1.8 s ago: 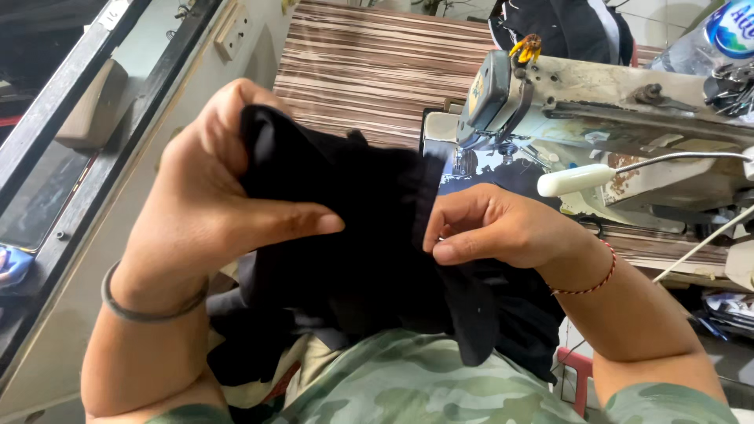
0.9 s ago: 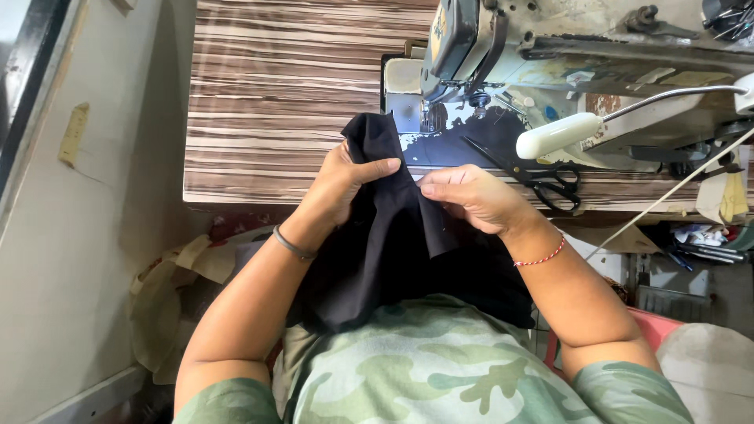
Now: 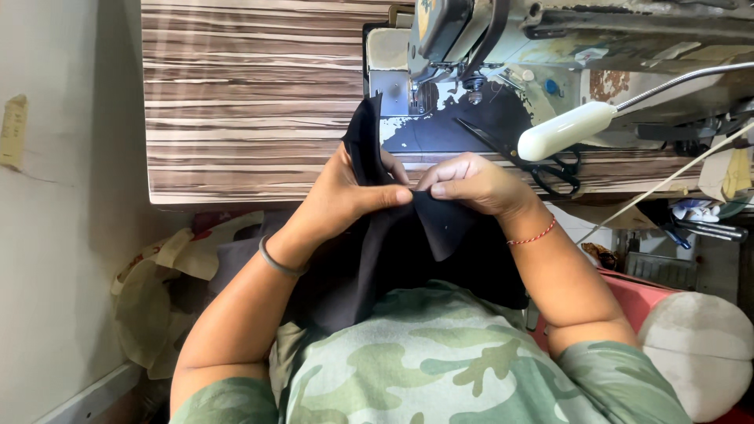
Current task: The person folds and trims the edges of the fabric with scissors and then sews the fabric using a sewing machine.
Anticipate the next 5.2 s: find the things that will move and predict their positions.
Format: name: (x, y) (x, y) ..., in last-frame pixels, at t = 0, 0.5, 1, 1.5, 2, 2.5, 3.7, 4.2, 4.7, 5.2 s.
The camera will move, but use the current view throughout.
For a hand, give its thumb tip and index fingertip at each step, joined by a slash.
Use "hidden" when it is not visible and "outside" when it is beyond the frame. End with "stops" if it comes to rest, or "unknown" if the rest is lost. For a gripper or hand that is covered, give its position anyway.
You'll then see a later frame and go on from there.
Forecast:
black fabric garment: (383, 247) (388, 247) (389, 250) (388, 250) (386, 253) (383, 253) (389, 259) (400, 246) (228, 151) (288, 147)
left hand: (413, 196)/(402, 168) (405, 195)/(386, 156) (407, 196)/(393, 164) (419, 210)/(409, 198) (417, 218)/(408, 196) (408, 236)/(405, 198) (406, 232)/(389, 189) (353, 265)/(354, 242) (123, 50)/outside (378, 187)/(368, 148)
right hand: (432, 192)/(421, 193) (447, 205)/(434, 192) (441, 192)/(435, 191) (433, 152)/(429, 166) (416, 151)/(412, 150) (421, 182)/(407, 165) (380, 208)/(396, 173) (468, 168)/(484, 149) (415, 181)/(424, 168) (438, 147)/(445, 135)

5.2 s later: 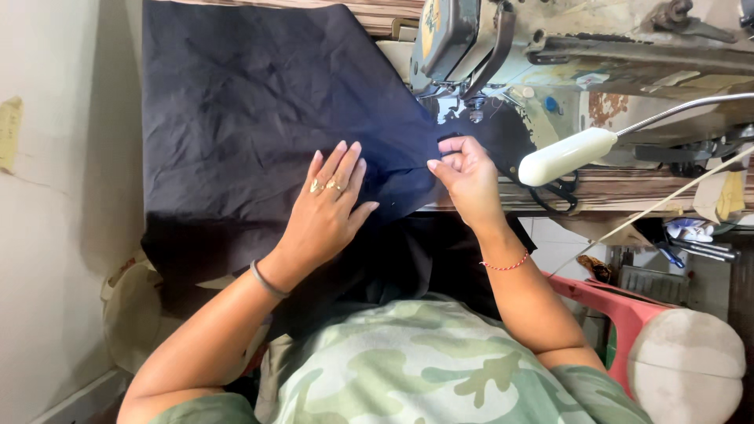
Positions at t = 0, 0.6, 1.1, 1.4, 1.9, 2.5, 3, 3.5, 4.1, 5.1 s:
black scissors: (542, 190) (542, 190) (542, 190) (542, 190) (542, 190) (542, 190) (542, 190) (528, 187) (495, 223) (475, 222)
left hand: (378, 203)/(369, 164) (383, 223)/(375, 173) (375, 199)/(366, 178) (356, 175)/(355, 171) (358, 196)/(359, 185) (359, 200)/(356, 171) (380, 187)/(370, 172) (377, 184)/(374, 185) (361, 184)/(356, 189) (364, 187)/(359, 192)
right hand: (438, 162)/(446, 150) (431, 163)/(440, 160) (450, 139)/(455, 138) (427, 175)/(410, 177) (399, 181)/(384, 180) (379, 176)/(383, 184) (418, 194)/(423, 194) (478, 161)/(475, 148) (416, 213)/(416, 190) (384, 194)/(401, 201)

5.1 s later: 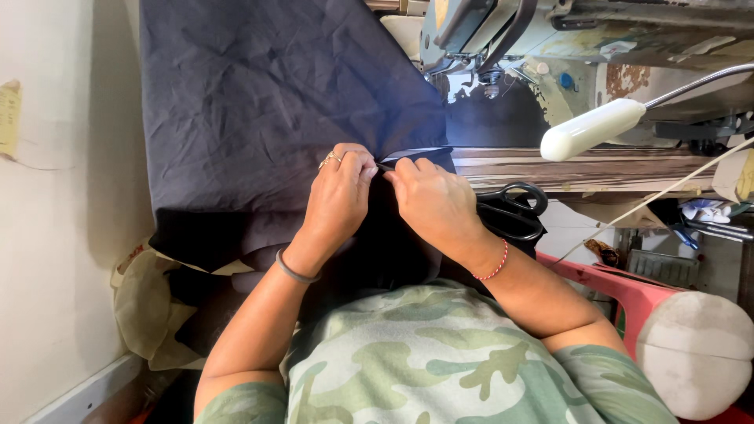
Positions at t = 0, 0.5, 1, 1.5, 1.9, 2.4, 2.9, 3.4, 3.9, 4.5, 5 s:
black fabric garment: (297, 153) (299, 154) (293, 148) (289, 149) (290, 150) (286, 152) (300, 153) (298, 145) (305, 145) (291, 171) (308, 181)
black scissors: (485, 203) (517, 202) (481, 208) (479, 202) (475, 197) (481, 203) (557, 188) (546, 197) (570, 158) (564, 156) (564, 156)
left hand: (370, 169)/(365, 173) (221, 132)/(220, 135) (371, 163)/(367, 167) (364, 161)/(363, 165) (367, 162)/(364, 167) (361, 161)/(358, 168) (249, 141)/(239, 154) (376, 173)/(371, 170) (388, 164)/(403, 149) (378, 144)/(387, 127) (410, 167)/(409, 126)
right hand: (390, 175)/(408, 183) (442, 165)/(456, 170) (392, 185)/(385, 165) (395, 179)/(401, 173) (388, 174)/(400, 170) (397, 179)/(410, 179) (487, 136)/(495, 137) (465, 152)/(466, 139) (499, 112)/(499, 100) (398, 197)/(399, 200) (468, 199)/(463, 202)

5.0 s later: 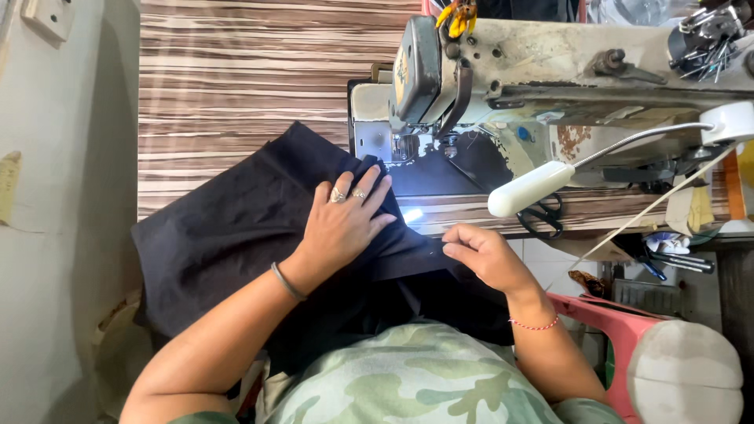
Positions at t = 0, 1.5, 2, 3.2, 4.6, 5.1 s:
black fabric garment: (295, 236) (299, 212) (303, 214) (296, 216) stops
left hand: (390, 219)/(387, 182) (402, 184)/(406, 163) (425, 166)/(423, 139) (408, 152)/(416, 162) (394, 201)/(398, 176) (394, 200)/(398, 175)
right hand: (445, 246)/(440, 249) (431, 168)/(420, 169) (437, 177)/(429, 175) (432, 157)/(420, 157) unknown

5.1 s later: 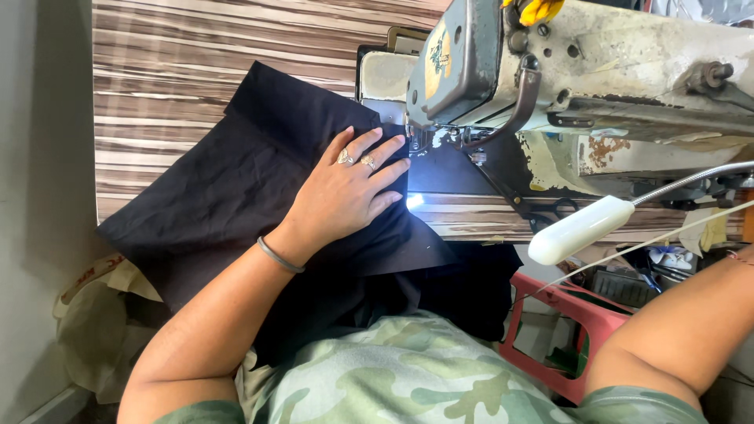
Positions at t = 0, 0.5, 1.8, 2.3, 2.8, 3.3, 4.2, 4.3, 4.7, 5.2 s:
black fabric garment: (283, 206) (283, 206) (286, 217) (286, 210) (287, 198) (285, 196) (283, 180) (281, 181) (286, 180) (297, 181)
left hand: (399, 195)/(405, 166) (399, 195)/(406, 165) (400, 197)/(408, 164) (401, 195)/(410, 164) (404, 195)/(409, 163) (410, 205)/(408, 168) (403, 172)/(409, 149) (401, 172)/(408, 149) (397, 172)/(407, 149) (411, 190)/(411, 174)

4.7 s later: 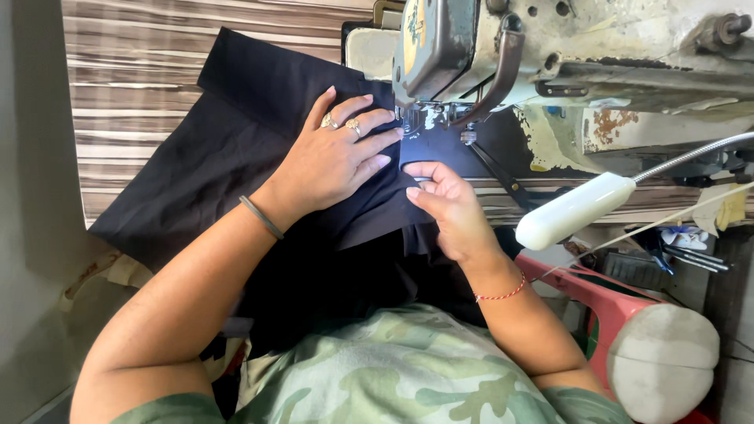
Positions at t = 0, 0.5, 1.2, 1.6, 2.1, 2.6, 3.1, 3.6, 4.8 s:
black fabric garment: (269, 171) (279, 171) (290, 188) (283, 174) (280, 160) (279, 154) (279, 152) (275, 147) (268, 136)
left hand: (386, 158)/(396, 134) (401, 178)/(401, 161) (404, 216)/(404, 176) (403, 209)/(405, 172) (388, 178)/(401, 157) (377, 168)/(394, 157) (381, 160)/(397, 150) (381, 154)/(396, 139) (380, 133)/(391, 124)
right hand: (415, 190)/(414, 174) (413, 193)/(398, 193) (438, 175)/(415, 168) (439, 171)/(415, 167) (441, 157)/(417, 152) (440, 154)/(415, 149) (438, 151)/(414, 149) (435, 140)/(413, 140) (438, 128)/(418, 114)

